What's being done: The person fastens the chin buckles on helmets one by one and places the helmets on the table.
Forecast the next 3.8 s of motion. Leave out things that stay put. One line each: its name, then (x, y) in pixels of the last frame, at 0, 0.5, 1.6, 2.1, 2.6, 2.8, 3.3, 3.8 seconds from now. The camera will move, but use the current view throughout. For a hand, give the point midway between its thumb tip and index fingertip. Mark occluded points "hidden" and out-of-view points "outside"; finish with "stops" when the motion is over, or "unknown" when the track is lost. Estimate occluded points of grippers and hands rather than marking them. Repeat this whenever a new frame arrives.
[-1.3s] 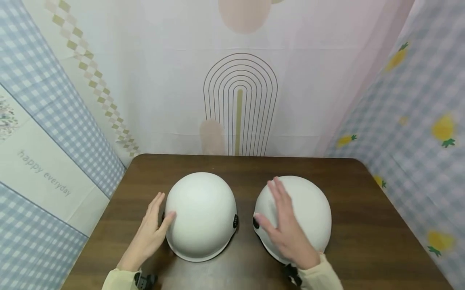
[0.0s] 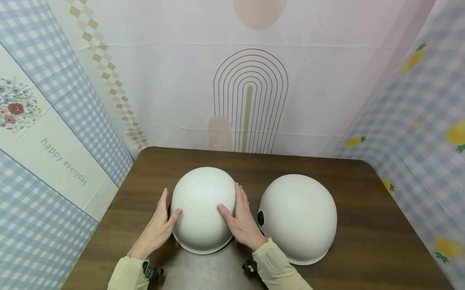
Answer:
left hand: (175, 197) (179, 196) (181, 191) (181, 188) (185, 185) (186, 185) stops

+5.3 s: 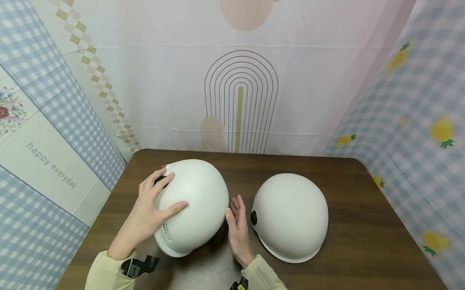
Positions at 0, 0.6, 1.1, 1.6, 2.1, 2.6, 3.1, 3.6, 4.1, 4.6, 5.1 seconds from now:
white helmet: (191, 206) (192, 207) (195, 207) (198, 206) (195, 198) (192, 192) (194, 192) (204, 193) (202, 199) stops
left hand: (182, 189) (176, 184) (176, 187) (182, 185) (184, 189) (206, 200) (218, 209) (172, 190) (160, 194) (159, 197) (161, 201)
right hand: (234, 200) (218, 196) (223, 198) (221, 194) (219, 199) (220, 197) (223, 194) (240, 190) (242, 193) (242, 183) (195, 193)

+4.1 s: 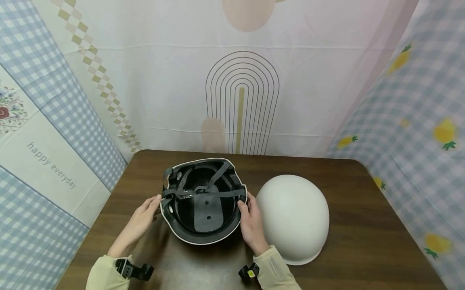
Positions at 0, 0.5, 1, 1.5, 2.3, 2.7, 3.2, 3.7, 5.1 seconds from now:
left hand: (161, 195) (160, 198) (162, 202) (162, 199) (160, 197) (164, 192) (162, 192) (165, 187) (149, 178)
right hand: (244, 194) (244, 184) (196, 194) (193, 202) (198, 217) (200, 213) (186, 212) (181, 200) (182, 189)

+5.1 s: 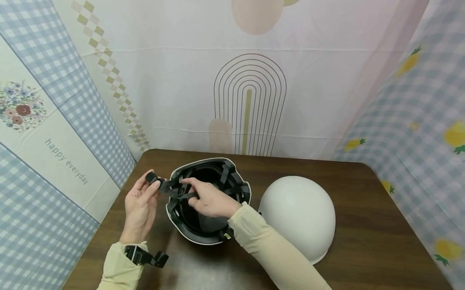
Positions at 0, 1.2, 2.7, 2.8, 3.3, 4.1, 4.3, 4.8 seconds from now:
white helmet: (209, 201) (212, 199) (198, 203) stops
left hand: (158, 176) (151, 160) (198, 177) stops
right hand: (189, 187) (281, 116) (209, 171) (208, 171) stops

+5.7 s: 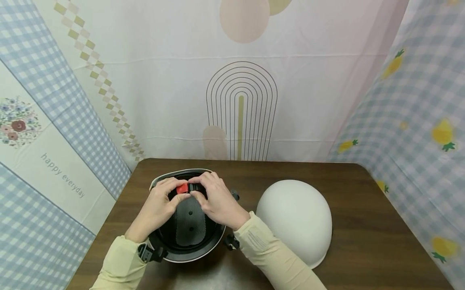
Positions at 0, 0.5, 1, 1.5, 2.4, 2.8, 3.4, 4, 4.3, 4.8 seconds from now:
left hand: (191, 191) (190, 192) (185, 200) (167, 184) (160, 195) (156, 196) (147, 196) (151, 193) (157, 193) (165, 194)
right hand: (192, 187) (199, 188) (220, 186) (224, 190) (206, 192) (205, 204) (209, 205) (210, 207) (210, 208) (210, 211)

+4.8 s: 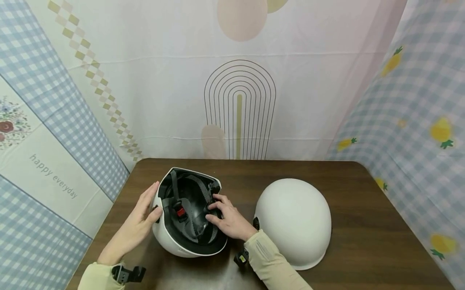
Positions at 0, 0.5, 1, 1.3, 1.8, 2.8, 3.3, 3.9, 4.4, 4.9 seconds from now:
left hand: (162, 194) (174, 197) (183, 207) (184, 206) (182, 205) (178, 199) (180, 198) (179, 199) (177, 201) (173, 199)
right hand: (209, 211) (209, 214) (208, 214) (208, 215) (210, 205) (212, 215) (216, 198) (180, 197) stops

